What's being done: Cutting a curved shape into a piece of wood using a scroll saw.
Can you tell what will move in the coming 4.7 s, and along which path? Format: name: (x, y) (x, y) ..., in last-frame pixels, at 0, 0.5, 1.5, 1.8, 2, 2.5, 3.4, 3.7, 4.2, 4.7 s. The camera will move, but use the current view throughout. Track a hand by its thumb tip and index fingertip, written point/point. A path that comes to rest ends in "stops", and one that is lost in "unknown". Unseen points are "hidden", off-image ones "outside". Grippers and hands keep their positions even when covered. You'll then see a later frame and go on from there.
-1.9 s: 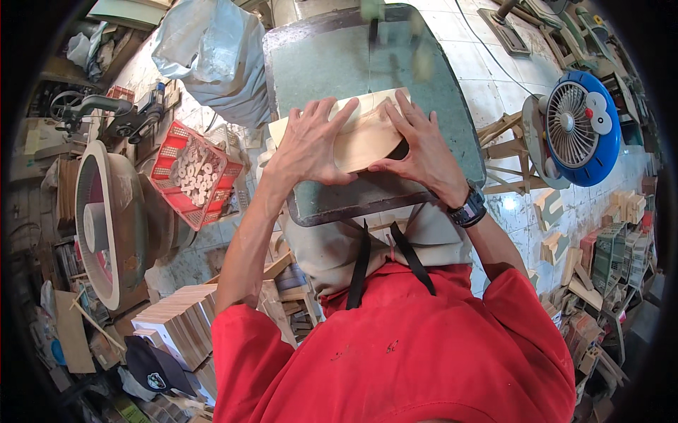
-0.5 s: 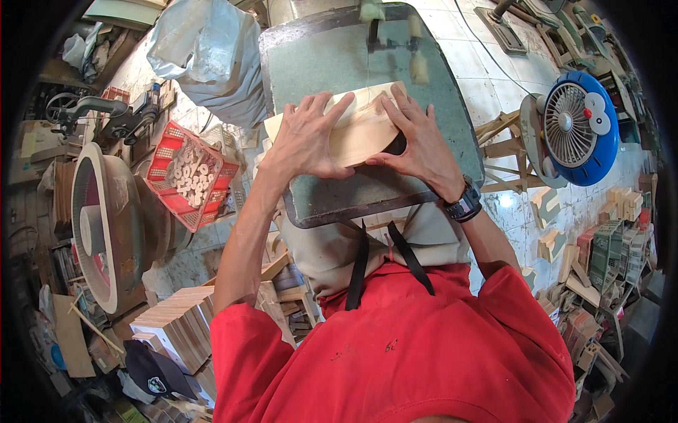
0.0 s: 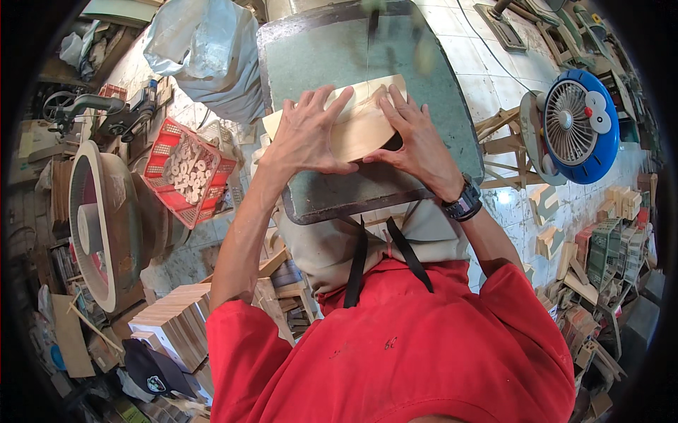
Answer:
left hand: (344, 165)/(348, 90) (338, 165)/(356, 96) (335, 167)/(360, 97) (340, 162)/(359, 96) (340, 162)/(359, 96) (345, 164)/(359, 94) (352, 164)/(356, 92) (346, 165)/(355, 89) stops
right hand: (366, 159)/(378, 95) (372, 158)/(378, 96) (368, 162)/(384, 99) (370, 162)/(380, 97) (370, 160)/(381, 96) (372, 158)/(381, 94) (378, 144)/(410, 96) (381, 122)/(404, 92) (385, 114)/(402, 87) (386, 112)/(401, 86)

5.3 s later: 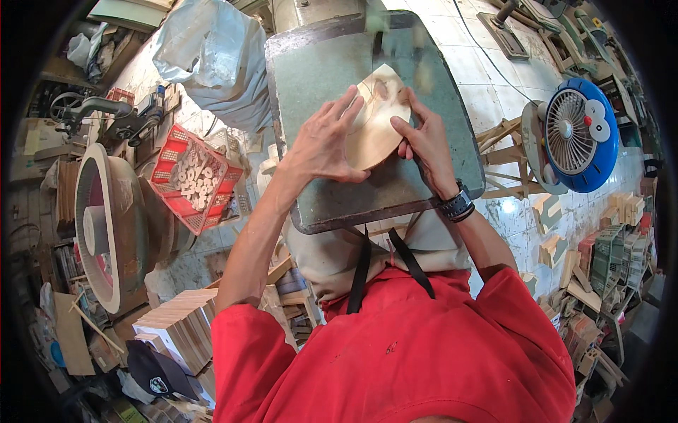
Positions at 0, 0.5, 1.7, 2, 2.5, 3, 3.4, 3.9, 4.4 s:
semicircular wood block: (358, 129) (362, 128) (359, 127) (363, 125) (364, 123) (368, 121) (368, 119) (369, 116) (369, 113)
right hand: (393, 120)/(404, 95) (394, 115)/(402, 90) (390, 123)/(408, 98) (392, 122)/(407, 96) (392, 119)/(405, 94) (397, 114)/(403, 89) (396, 112)/(398, 91) (396, 106)/(399, 85) (395, 104)/(399, 80)

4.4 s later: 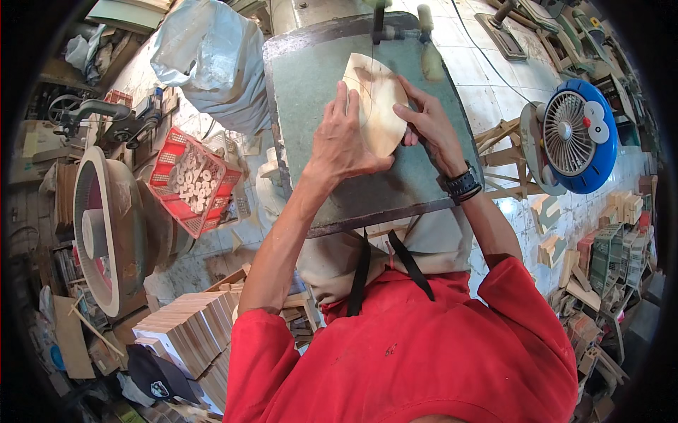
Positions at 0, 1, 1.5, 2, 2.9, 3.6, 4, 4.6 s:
semicircular wood block: (368, 116) (365, 116) (367, 114) (366, 110) (368, 106) (364, 105) stops
left hand: (381, 157)/(351, 93) (378, 172)/(350, 90) (384, 161)/(347, 88) (388, 158)/(347, 88) (397, 150)/(345, 88) (392, 130)/(340, 84) (359, 160)/(359, 88) (365, 158)/(358, 87)
right hand: (394, 107)/(397, 82) (393, 115)/(396, 95) (392, 110)/(399, 88) (393, 106)/(394, 93) (391, 99)/(395, 79) (357, 181)/(396, 114) (361, 176)/(385, 113) (368, 173)/(387, 109)

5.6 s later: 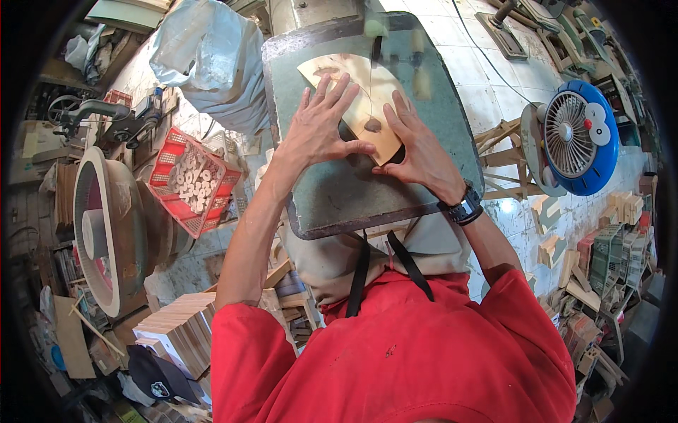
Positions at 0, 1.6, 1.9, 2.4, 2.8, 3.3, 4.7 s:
semicircular wood block: (359, 100) (357, 95) (357, 94) (355, 92) (354, 92) (354, 91) (349, 88)
right hand: (375, 171)/(386, 104) (392, 159)/(386, 111) (394, 157)/(388, 110) (401, 153)/(387, 109) (402, 151)/(387, 107) (400, 150)/(385, 106) (396, 141)/(383, 109)

